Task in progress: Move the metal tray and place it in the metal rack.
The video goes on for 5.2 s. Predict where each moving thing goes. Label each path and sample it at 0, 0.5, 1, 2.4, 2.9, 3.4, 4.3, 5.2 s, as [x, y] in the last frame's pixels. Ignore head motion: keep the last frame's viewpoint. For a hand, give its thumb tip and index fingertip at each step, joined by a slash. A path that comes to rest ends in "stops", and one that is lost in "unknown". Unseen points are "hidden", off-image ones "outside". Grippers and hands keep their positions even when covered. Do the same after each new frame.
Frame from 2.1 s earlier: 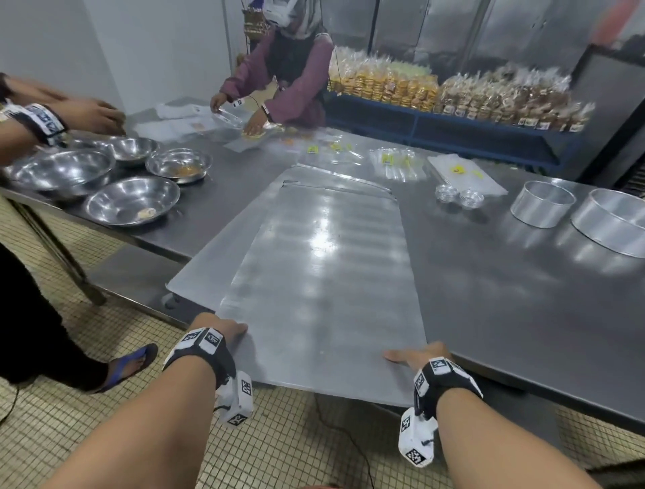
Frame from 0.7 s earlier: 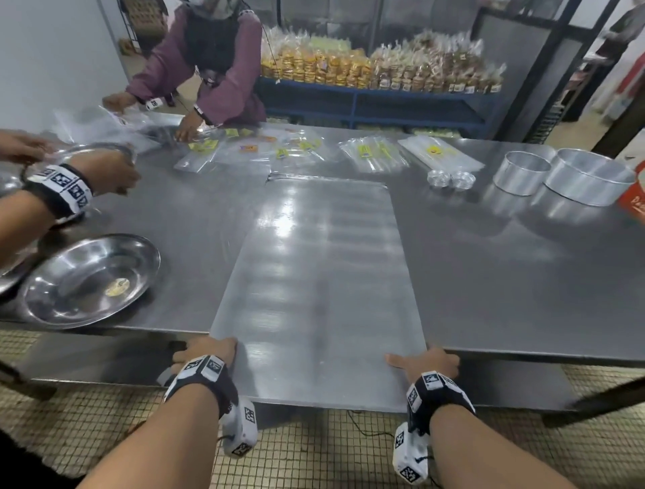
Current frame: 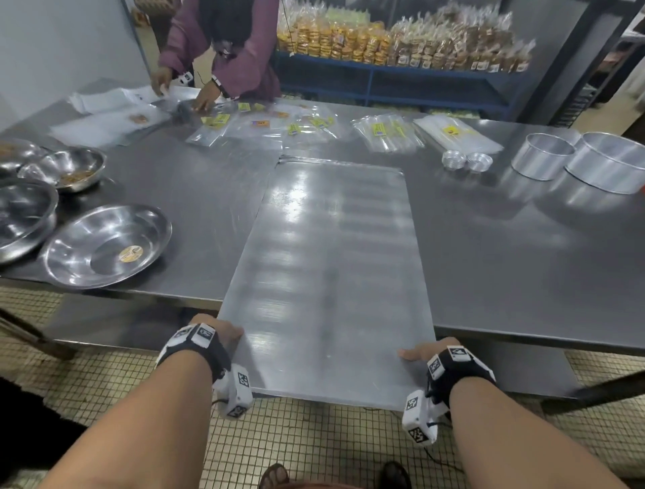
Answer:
flat metal baking trays: [333, 264] [335, 272] [335, 296] [394, 382] outside outside outside hidden
left hand: [242, 331]/[227, 339] [253, 314]/[238, 326] [258, 321]/[242, 334] [310, 349]/[290, 349] [425, 431]/[393, 408] outside/[581, 454] outside outside
right hand: [402, 356]/[420, 361] [412, 343]/[426, 346] [413, 336]/[421, 348] outside unknown

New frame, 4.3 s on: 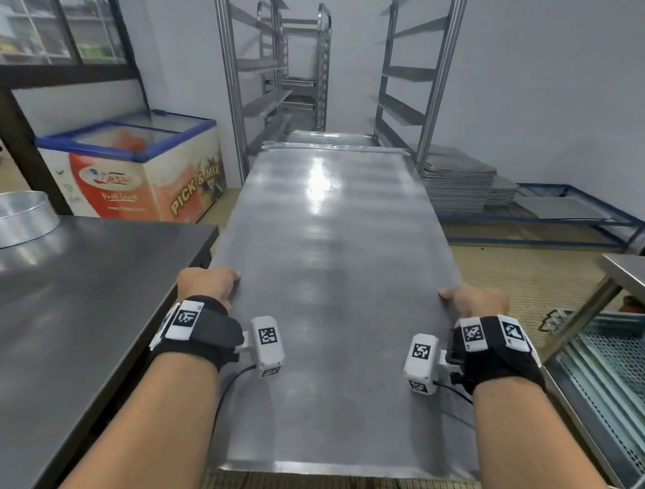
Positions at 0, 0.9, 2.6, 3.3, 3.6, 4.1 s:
flat metal baking trays: [335, 270] [329, 197] [332, 155] [321, 143] [325, 147] [329, 143]
left hand: [245, 272]/[222, 272] [259, 202]/[246, 201] [273, 139]/[256, 137] [315, 183]/[294, 184] [304, 207]/[306, 180] [298, 185]/[310, 166]
right hand: [437, 289]/[458, 299] [403, 207]/[418, 213] [392, 154]/[403, 157] [347, 180]/[361, 178] [344, 200]/[357, 178] [364, 190]/[361, 180]

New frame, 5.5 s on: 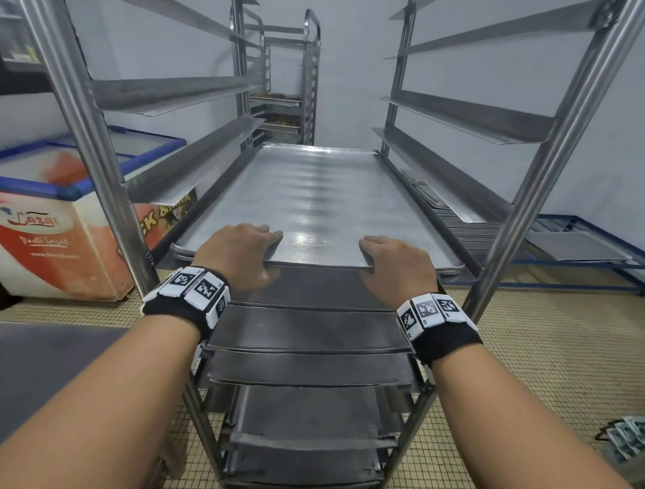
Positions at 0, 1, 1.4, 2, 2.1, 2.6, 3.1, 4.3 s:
flat metal baking trays: [317, 198] [312, 186] stops
tall metal tray rack: [322, 222] [320, 217] [319, 211] [331, 193] [336, 189] [354, 176] [363, 166] [375, 148]
left hand: [276, 272]/[268, 256] [118, 157]/[93, 155] [118, 143]/[104, 149] [177, 124]/[165, 126] [190, 122]/[178, 126] [245, 114]/[233, 118] [267, 112]/[257, 115] [307, 106]/[298, 109]
right hand: [366, 268]/[374, 263] [519, 174]/[562, 172] [522, 170]/[537, 181] [492, 154]/[506, 162] [489, 152]/[502, 158] [489, 142]/[501, 147] [483, 136]/[493, 139] [464, 121]/[471, 122]

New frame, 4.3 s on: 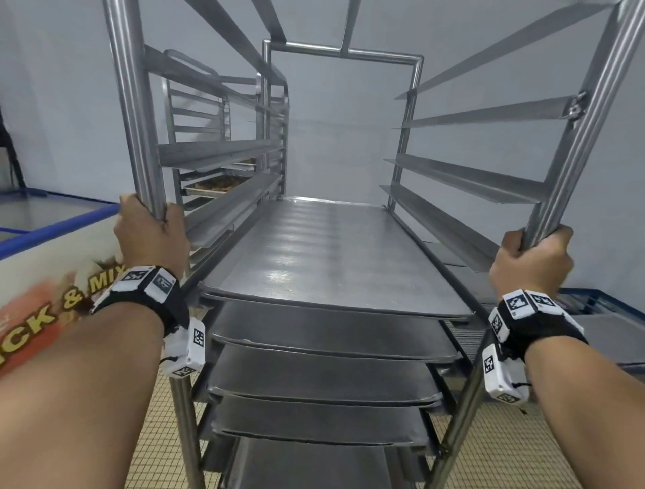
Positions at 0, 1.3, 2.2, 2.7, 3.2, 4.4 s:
tall metal tray rack: [338, 262] [324, 199] [329, 184] [326, 176] [327, 173] [334, 172]
left hand: [165, 199]/[150, 203] [241, 167]/[233, 171] [265, 161]/[261, 163] [270, 158]/[265, 159] [277, 156]/[272, 157] [287, 155]/[282, 156]
right hand: [527, 231]/[542, 234] [420, 182]/[429, 185] [400, 172]/[405, 173] [390, 167]/[395, 169] stops

